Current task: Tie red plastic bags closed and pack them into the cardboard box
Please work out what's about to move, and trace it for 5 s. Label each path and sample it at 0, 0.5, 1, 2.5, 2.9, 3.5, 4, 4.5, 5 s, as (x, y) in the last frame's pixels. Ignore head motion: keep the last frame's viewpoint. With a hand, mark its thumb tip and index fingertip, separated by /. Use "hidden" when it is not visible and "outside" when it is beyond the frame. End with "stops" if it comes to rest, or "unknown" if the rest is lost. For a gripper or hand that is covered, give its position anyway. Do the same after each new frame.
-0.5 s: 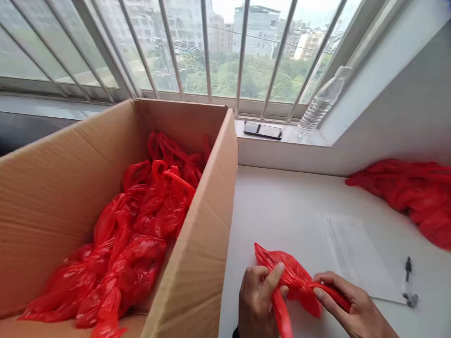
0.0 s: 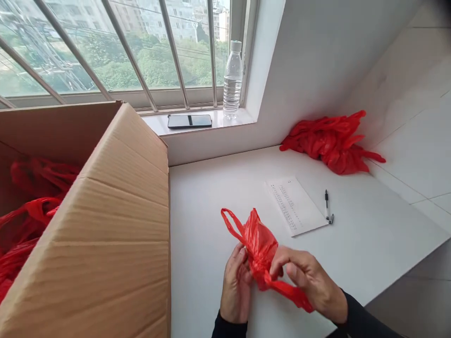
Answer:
red plastic bag: (261, 250) (266, 246) (266, 249) (249, 234) (250, 241) (246, 244) (246, 242) (247, 242) (257, 244)
left hand: (244, 248)/(250, 241) (257, 248)/(255, 232) (259, 248)/(258, 238) (246, 256)/(244, 239) (246, 262)/(242, 245) (244, 258)/(244, 260) (245, 256)/(250, 254) (240, 251)/(248, 246) (247, 257)/(254, 253)
right hand: (282, 264)/(274, 278) (270, 231)/(262, 232) (275, 226)/(265, 229) (260, 257)/(252, 234) (264, 246)/(254, 235) (262, 251)/(262, 263) (259, 257)/(254, 239) (258, 256)/(253, 250) (264, 237)/(258, 236)

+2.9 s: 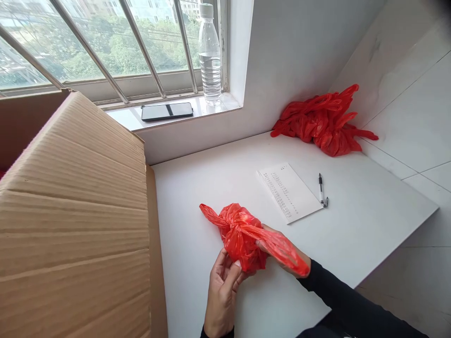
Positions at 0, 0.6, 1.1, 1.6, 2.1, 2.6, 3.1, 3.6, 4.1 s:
red plastic bag: (242, 238) (238, 241) (237, 239) (238, 239) (248, 240) (249, 247) (236, 238) (237, 240) (239, 234)
left hand: (238, 260)/(235, 241) (236, 256)/(238, 257) (237, 254)/(243, 250) (232, 249)/(241, 243) (239, 256)/(247, 249) (239, 251)/(243, 238) (229, 246)/(224, 228) (235, 248)/(237, 239) (247, 253)/(241, 239)
right hand: (255, 242)/(245, 231) (254, 247)/(256, 259) (251, 254)/(246, 235) (250, 253)/(245, 247) (256, 232)/(250, 231) (257, 232)/(250, 232) (253, 243)/(247, 224) (251, 245)/(249, 222) (257, 241)/(253, 223)

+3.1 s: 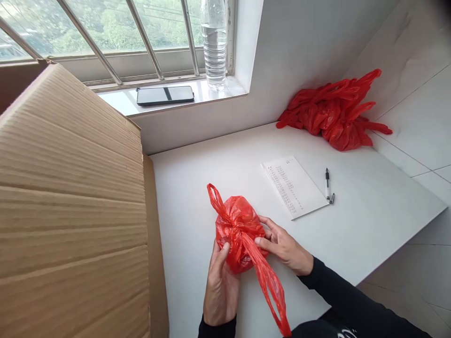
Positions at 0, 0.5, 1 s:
left hand: (232, 242)/(226, 222) (238, 243)/(239, 233) (251, 249)/(243, 233)

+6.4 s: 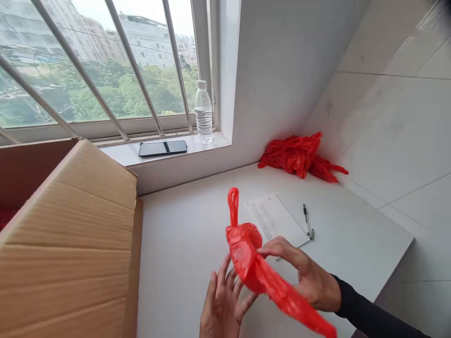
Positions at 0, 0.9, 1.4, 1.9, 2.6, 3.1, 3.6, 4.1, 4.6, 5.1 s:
red plastic bag: (248, 257) (232, 288) (241, 306) (237, 296) (229, 295) (228, 294) (228, 295) (236, 292) (237, 298) (240, 300)
left hand: (216, 275)/(234, 264) (229, 285)/(231, 296) (226, 287)/(230, 267) unknown
right hand: (276, 278)/(265, 253) (241, 266)/(240, 263) (245, 265)/(243, 268) (246, 269)/(238, 256) (274, 225)/(268, 243) (277, 224)/(272, 237) (274, 229)/(285, 252) (238, 273)/(238, 273) (243, 268)/(234, 260) (243, 264)/(241, 266)

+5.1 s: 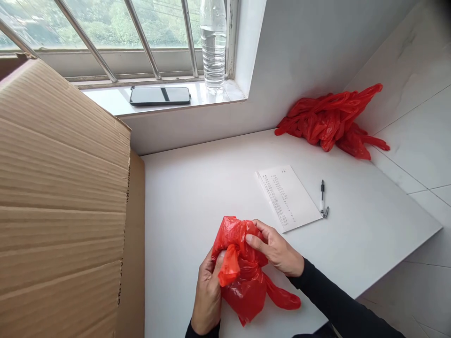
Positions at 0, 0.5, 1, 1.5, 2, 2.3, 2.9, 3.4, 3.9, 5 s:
red plastic bag: (241, 268) (231, 255) (244, 274) (243, 277) (240, 274) (233, 266) (238, 268) (242, 270) (232, 254) (237, 248)
left hand: (227, 255)/(228, 240) (225, 251)/(222, 236) (236, 260)/(236, 242) (233, 260)/(230, 241) (229, 256)/(231, 238) (226, 255)/(227, 239) (228, 260)/(221, 232) (235, 261)/(234, 236) (227, 255)/(212, 228) (231, 256)/(227, 238)
right hand: (247, 236)/(244, 236) (246, 251)/(237, 242) (245, 244)/(238, 234) (244, 250)/(242, 245) (243, 260)/(242, 245) (245, 251)/(237, 238) (249, 248)/(237, 232) (248, 232)/(239, 233) (248, 245)/(242, 243) (248, 252)/(237, 236)

